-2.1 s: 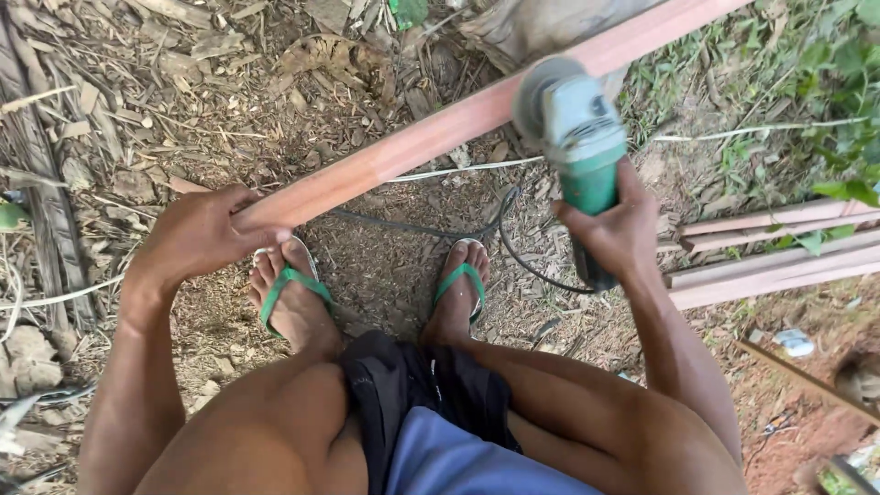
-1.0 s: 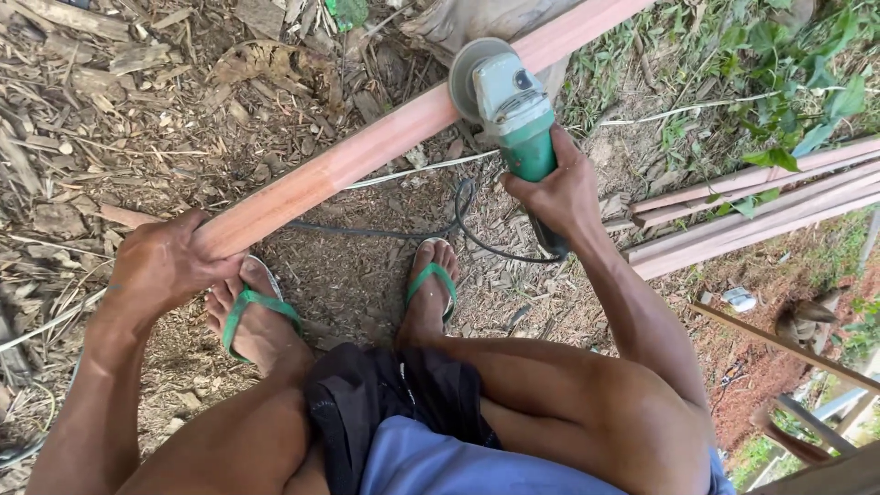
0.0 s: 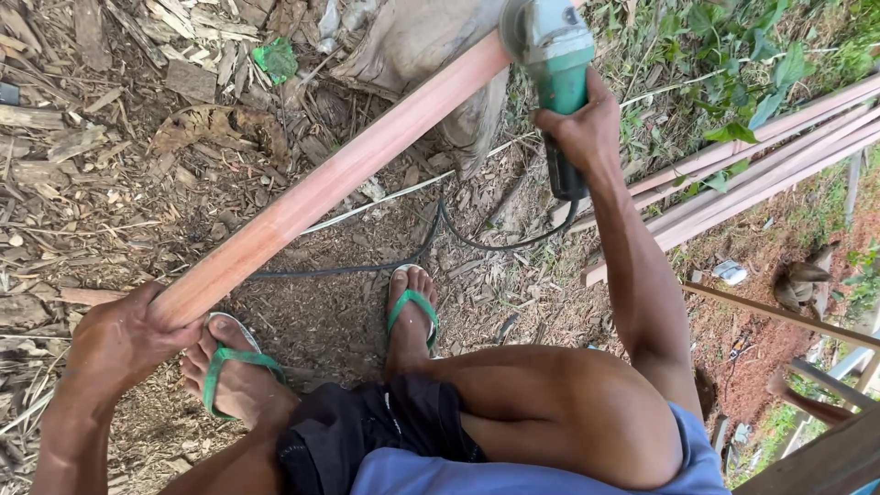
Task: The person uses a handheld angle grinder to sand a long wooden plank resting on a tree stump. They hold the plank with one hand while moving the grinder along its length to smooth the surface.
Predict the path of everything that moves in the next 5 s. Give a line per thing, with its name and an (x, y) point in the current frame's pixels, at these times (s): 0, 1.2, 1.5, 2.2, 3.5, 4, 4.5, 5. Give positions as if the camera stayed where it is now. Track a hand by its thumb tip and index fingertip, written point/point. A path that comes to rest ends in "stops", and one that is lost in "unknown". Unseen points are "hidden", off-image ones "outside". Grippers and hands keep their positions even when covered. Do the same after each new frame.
green angle grinder: (558, 76) (431, 187) (481, 154) (601, 74) (583, 70) (659, 51) (470, 157) (379, 204)
long pinkish wooden plank: (369, 153) (357, 167) (362, 164) (365, 163) (376, 150) (380, 138) (486, 45) (466, 55)
left hand: (199, 327)/(172, 308) (200, 337)/(182, 341) (196, 335)/(184, 326) (192, 343)/(184, 330) (200, 335)/(172, 308) (197, 319)/(166, 308) (304, 185)/(304, 165) (199, 193)/(290, 184)
right hand: (529, 119)/(561, 79) (443, 240)/(451, 180) (474, 207)/(493, 157) (573, 107)/(600, 80) (558, 112)/(582, 75) (623, 74)/(647, 58) (447, 213)/(475, 175) (383, 254)/(398, 208)

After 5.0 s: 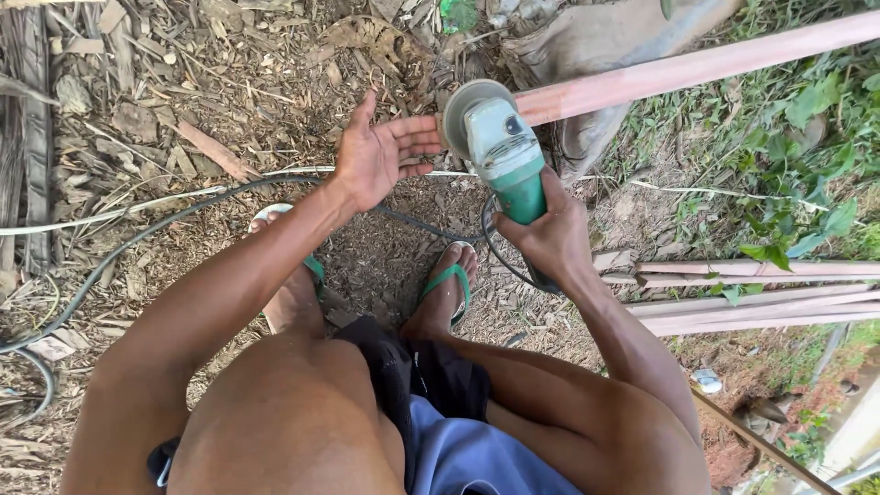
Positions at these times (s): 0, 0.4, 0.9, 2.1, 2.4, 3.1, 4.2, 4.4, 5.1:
green angle grinder: (512, 172) (576, 156) (517, 173) (566, 154) (511, 174) (630, 155) (654, 164) (681, 181) (681, 167)
long pinkish wooden plank: (660, 77) (661, 74) (643, 81) (655, 78) (650, 78) (576, 98) (572, 96) (591, 91) (567, 80)
left hand: (365, 93)/(435, 122) (382, 96)/(436, 124) (375, 92)/(436, 126) (374, 97)/(436, 125) (365, 96)/(435, 125) (415, 122)/(426, 127) (435, 131)/(434, 130) (469, 135)/(462, 125) (401, 119)/(407, 93)
right hand: (496, 217)/(524, 183) (547, 199)/(583, 171) (505, 219)/(535, 168) (538, 191)/(569, 168) (493, 220)/(532, 168) (592, 182)/(626, 169) (616, 184)/(648, 172) (637, 188)/(667, 186) (631, 181)/(668, 180)

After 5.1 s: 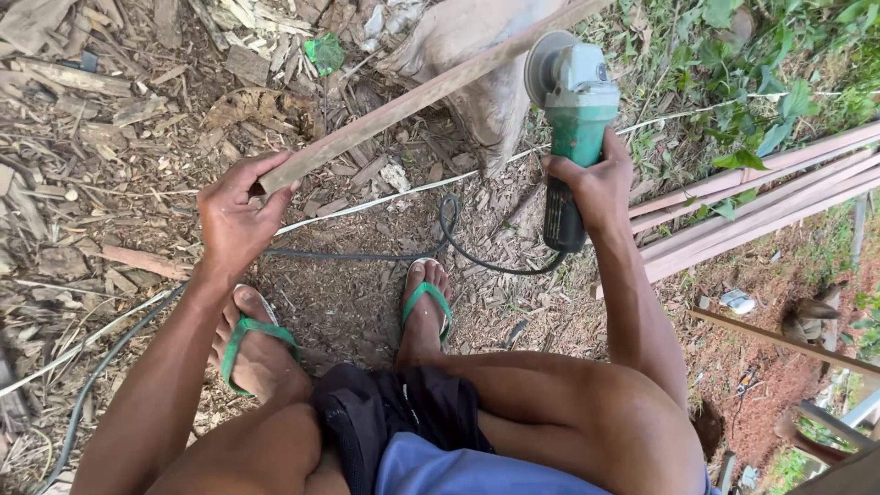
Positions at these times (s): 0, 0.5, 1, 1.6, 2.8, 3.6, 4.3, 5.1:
green angle grinder: (576, 131) (562, 125) (535, 146) (548, 146) (562, 118) (466, 169) (350, 224) (482, 163)
long pinkish wooden plank: (433, 91) (437, 89) (459, 80) (441, 93) (424, 114) (455, 87) (445, 91) (426, 108)
left hand: (294, 183)/(285, 159) (300, 180)/(292, 155) (302, 177)/(296, 151) (304, 181)/(300, 167) (258, 195)/(256, 227) (266, 200)/(291, 198) (270, 196)/(287, 204) (252, 201)/(272, 201)
right hand: (535, 160)/(571, 146) (519, 159)/(556, 141) (513, 192)/(544, 138) (518, 180)/(548, 153) (522, 152)/(558, 126) (449, 217)/(477, 169) (360, 274)/(363, 208) (461, 218)/(492, 160)

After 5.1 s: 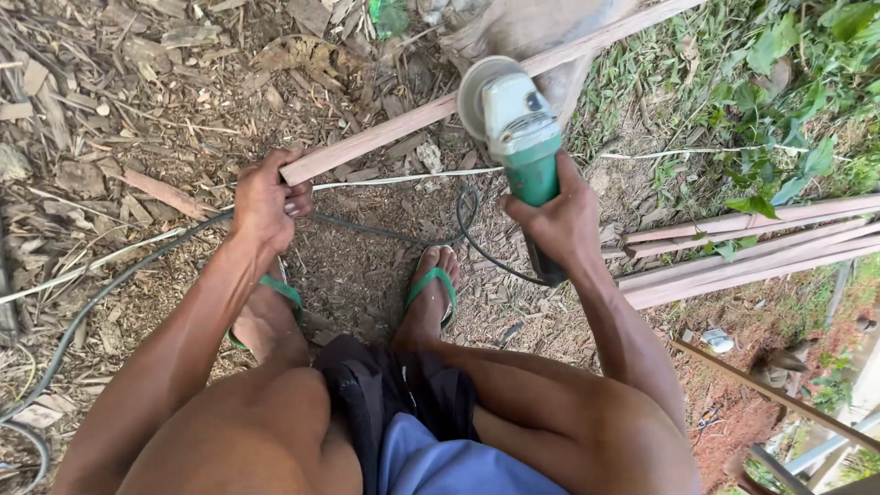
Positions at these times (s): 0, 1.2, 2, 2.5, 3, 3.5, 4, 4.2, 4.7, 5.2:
green angle grinder: (528, 158) (503, 162) (699, 113) (677, 96) (605, 119) (619, 113) (578, 141) (584, 131) stops
long pinkish wooden plank: (481, 92) (472, 100) (405, 139) (447, 120) (445, 121) (444, 123) (435, 125) (436, 124) (438, 125) (412, 127)
left hand: (288, 153)/(308, 157) (275, 168)/(293, 169) (141, 247)/(169, 246) (279, 222)/(280, 211) (281, 218)/(287, 195) (281, 218)/(280, 211) (276, 219)/(272, 212) (275, 221)/(271, 217) (277, 220)/(274, 217) (229, 231)/(241, 192)
right hand: (496, 209)/(537, 158) (485, 216)/(514, 163) (659, 133)/(690, 119) (637, 122)/(672, 105) (575, 160)/(609, 125) (587, 152)/(631, 109) (556, 183)/(583, 141) (556, 175)/(589, 139) (557, 171)/(591, 137) (560, 174)/(589, 131)

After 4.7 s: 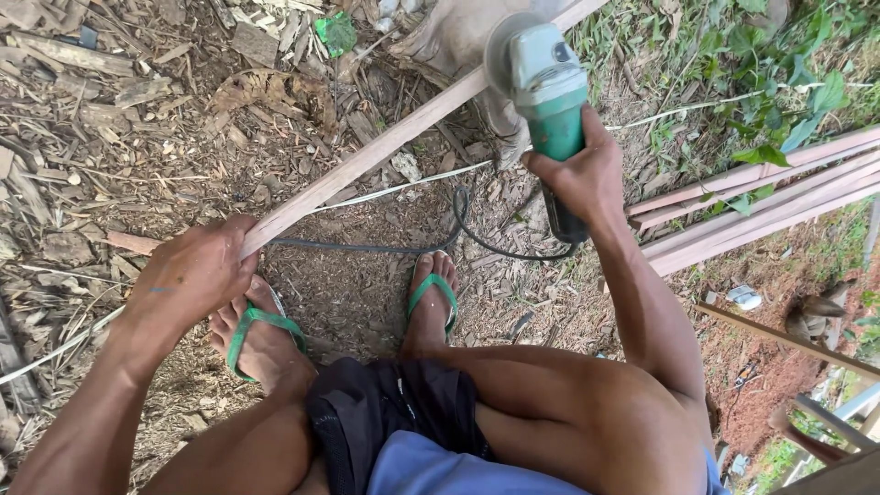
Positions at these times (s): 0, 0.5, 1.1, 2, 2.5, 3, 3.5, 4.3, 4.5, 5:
green angle grinder: (551, 115) (545, 114) (646, 57) (639, 39) (579, 67) (492, 121) (581, 70) (679, 49) (680, 52) (646, 47)
long pinkish wooden plank: (396, 135) (374, 139) (345, 136) (351, 130) (349, 131) (339, 135) (342, 132) (366, 114) (377, 112) (354, 120)
left hand: (250, 259)/(246, 257) (207, 276)/(214, 235) (144, 318)/(129, 293) (146, 291)/(124, 264) (147, 289)/(122, 265) (149, 285)/(131, 254) (146, 286)/(123, 259) (286, 199)/(275, 165) (310, 175)/(303, 144) (183, 265)/(178, 219)
right hand: (523, 164)/(554, 122) (527, 166)/(551, 116) (610, 82)/(642, 57) (601, 69)/(638, 43) (551, 112)/(581, 71) (489, 175)/(506, 114) (551, 116)/(585, 71) (641, 70)/(673, 52) (641, 72)/(675, 51) (605, 75)/(643, 52)

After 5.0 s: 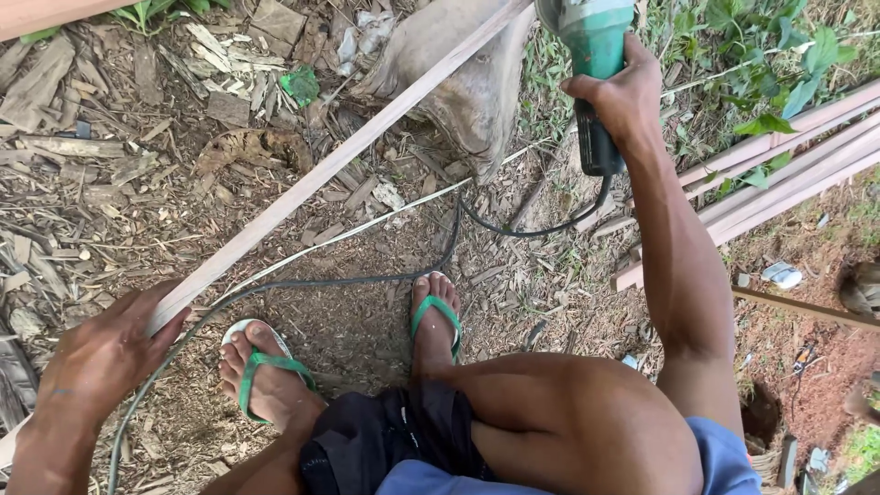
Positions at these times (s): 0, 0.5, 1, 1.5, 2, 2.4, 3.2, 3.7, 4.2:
green angle grinder: (595, 52) (565, 60) (513, 102) (466, 138) (544, 73) (613, 24) (611, 42) (616, 47) (600, 60)
long pinkish wooden plank: (330, 165) (325, 174) (316, 182) (320, 179) (324, 174) (330, 167) (318, 164) (342, 205) (339, 200)
left hand: (183, 323)/(177, 281) (185, 320)/(179, 282) (181, 316)/(175, 282) (183, 317)/(177, 281) (184, 321)/(176, 283) (172, 329)/(171, 286) (132, 350)/(124, 304) (164, 399)/(155, 349) (161, 396)/(150, 347)
right hand: (560, 85)/(594, 57) (536, 101)/(564, 62) (495, 149)/(516, 103) (461, 190)/(484, 117) (523, 119)/(546, 74) (580, 52)/(612, 18) (573, 70)/(607, 46) (580, 74)/(614, 45) (568, 92)/(597, 60)

